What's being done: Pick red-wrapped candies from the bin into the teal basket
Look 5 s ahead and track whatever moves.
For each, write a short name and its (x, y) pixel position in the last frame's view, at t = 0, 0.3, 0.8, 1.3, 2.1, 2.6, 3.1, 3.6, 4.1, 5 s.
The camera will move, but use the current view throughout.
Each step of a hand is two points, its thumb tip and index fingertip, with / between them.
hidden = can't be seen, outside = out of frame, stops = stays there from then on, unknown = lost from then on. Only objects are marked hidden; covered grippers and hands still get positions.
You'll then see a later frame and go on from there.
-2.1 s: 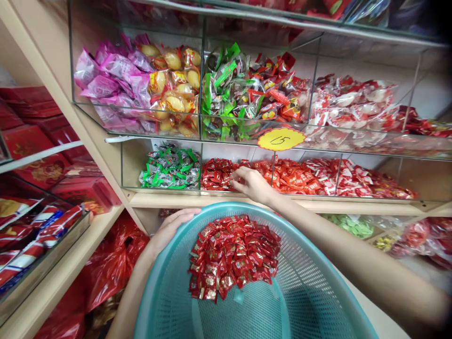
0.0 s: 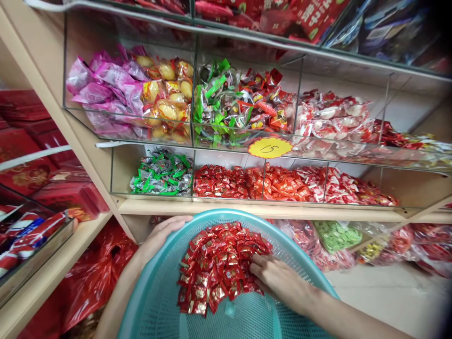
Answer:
teal plastic basket: (235, 288) (236, 279) (228, 269) (234, 280) (233, 292) (228, 274) (230, 277) (227, 292) (235, 296) (232, 288)
red-wrapped candy: hidden hidden hidden (233, 184) (230, 269) hidden hidden hidden hidden hidden
red-wrapped candy: hidden hidden hidden hidden hidden hidden hidden (210, 181) (239, 236) hidden
right hand: (258, 273)/(254, 277) (241, 220)/(243, 223) (216, 186)/(220, 181) (231, 190)/(232, 185) (241, 279)/(228, 269) (229, 273)/(229, 263) (208, 184)/(203, 180) (209, 183)/(206, 179) (247, 240)/(239, 234) (248, 265)/(248, 263)

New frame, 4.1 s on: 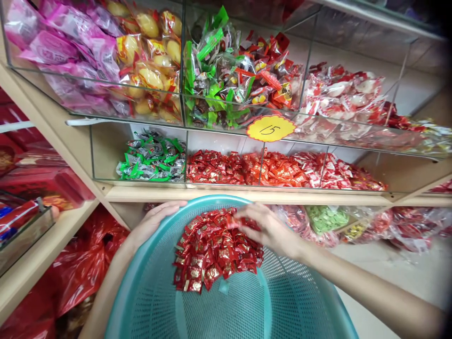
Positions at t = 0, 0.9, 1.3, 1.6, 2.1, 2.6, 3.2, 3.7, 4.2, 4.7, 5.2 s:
red-wrapped candy: hidden hidden hidden (199, 173) (219, 188) hidden hidden hidden hidden hidden hidden
red-wrapped candy: hidden hidden hidden hidden hidden hidden hidden hidden hidden (208, 169) (245, 243)
right hand: (242, 227)/(234, 220) (243, 250)/(243, 248) (205, 175)/(197, 171) (201, 178)/(195, 175) (228, 195)/(221, 189) (236, 251)/(227, 251) (226, 251)/(224, 251) (224, 249)/(228, 253) (217, 172)/(211, 170) (211, 171)/(204, 167) (250, 245)/(242, 245)

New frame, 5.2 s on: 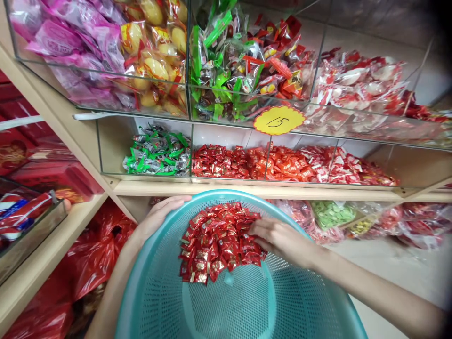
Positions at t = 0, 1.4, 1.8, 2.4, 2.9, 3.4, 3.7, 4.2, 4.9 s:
teal plastic basket: (237, 277) (234, 261) (238, 274) (236, 273) (235, 265) (235, 256) (236, 249) (240, 280) (236, 277)
red-wrapped candy: hidden hidden (232, 157) (258, 230) hidden hidden hidden hidden hidden
red-wrapped candy: hidden hidden hidden hidden hidden hidden hidden (231, 167) (255, 209)
right hand: (255, 238)/(248, 238) (224, 172)/(227, 168) (228, 164)/(230, 160) (263, 233)/(260, 234) (262, 235)/(256, 238) (241, 176)/(236, 179) (231, 170)/(222, 169) (233, 172)/(229, 170) (258, 214)/(250, 208)

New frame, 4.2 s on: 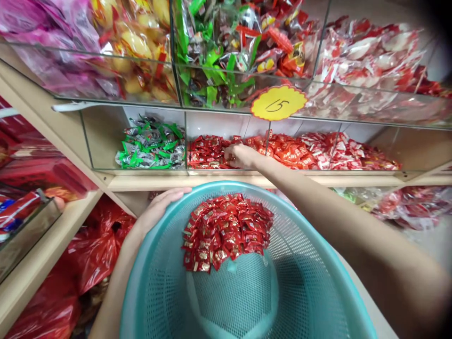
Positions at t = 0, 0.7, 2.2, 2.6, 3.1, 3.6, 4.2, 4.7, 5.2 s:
teal plastic basket: (240, 270) (236, 267) (236, 266) (237, 271) (237, 272) (237, 266) (236, 262) (236, 264) (238, 266)
red-wrapped candy: (229, 158) (253, 200) hidden hidden hidden hidden hidden hidden hidden
red-wrapped candy: hidden hidden (237, 148) (236, 216) hidden hidden hidden hidden hidden
red-wrapped candy: hidden hidden hidden hidden hidden hidden hidden (221, 163) (228, 176)
right hand: (231, 163)/(226, 161) (257, 205)/(249, 199) (244, 157)/(238, 155) (246, 220)/(231, 218) (231, 233)/(224, 236) (227, 229)/(227, 226) (219, 162)/(223, 165) (223, 169)/(216, 164) (231, 187)/(226, 175)

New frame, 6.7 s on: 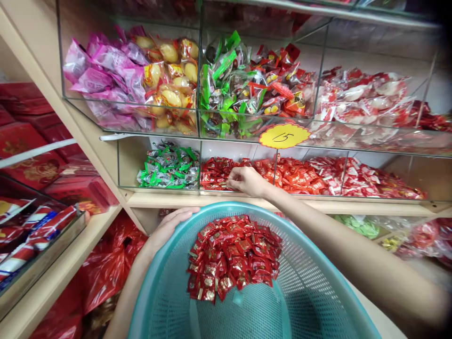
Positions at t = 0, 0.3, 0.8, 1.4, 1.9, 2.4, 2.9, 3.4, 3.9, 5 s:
red-wrapped candy: hidden hidden (226, 180) (250, 222) (244, 237) hidden hidden hidden hidden hidden
red-wrapped candy: hidden hidden hidden hidden hidden hidden hidden hidden (241, 182) (251, 166)
right hand: (227, 183)/(229, 184) (222, 186)/(225, 185) (227, 187)/(224, 183) (255, 226)/(247, 222) (250, 240)/(240, 237) (246, 241)/(240, 238) (250, 186)/(241, 187) (247, 190)/(238, 188) (246, 189)/(241, 190) (252, 185)/(247, 173)

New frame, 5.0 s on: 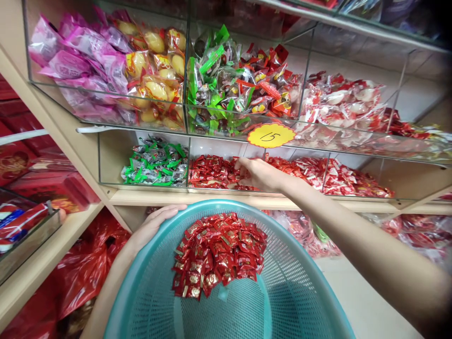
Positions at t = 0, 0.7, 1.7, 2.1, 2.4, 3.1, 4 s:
teal plastic basket: (229, 283) (227, 268) (228, 261) (226, 265) (226, 269) stops
red-wrapped candy: (239, 165) (242, 234) hidden hidden hidden hidden hidden
red-wrapped candy: hidden hidden hidden hidden (224, 177) (235, 225) hidden
right hand: (240, 183)/(236, 171) (246, 238)/(241, 234) (226, 184)/(223, 182) (227, 186)/(225, 183) (226, 181)/(225, 178) (241, 228)/(230, 225) (235, 228)/(231, 231)

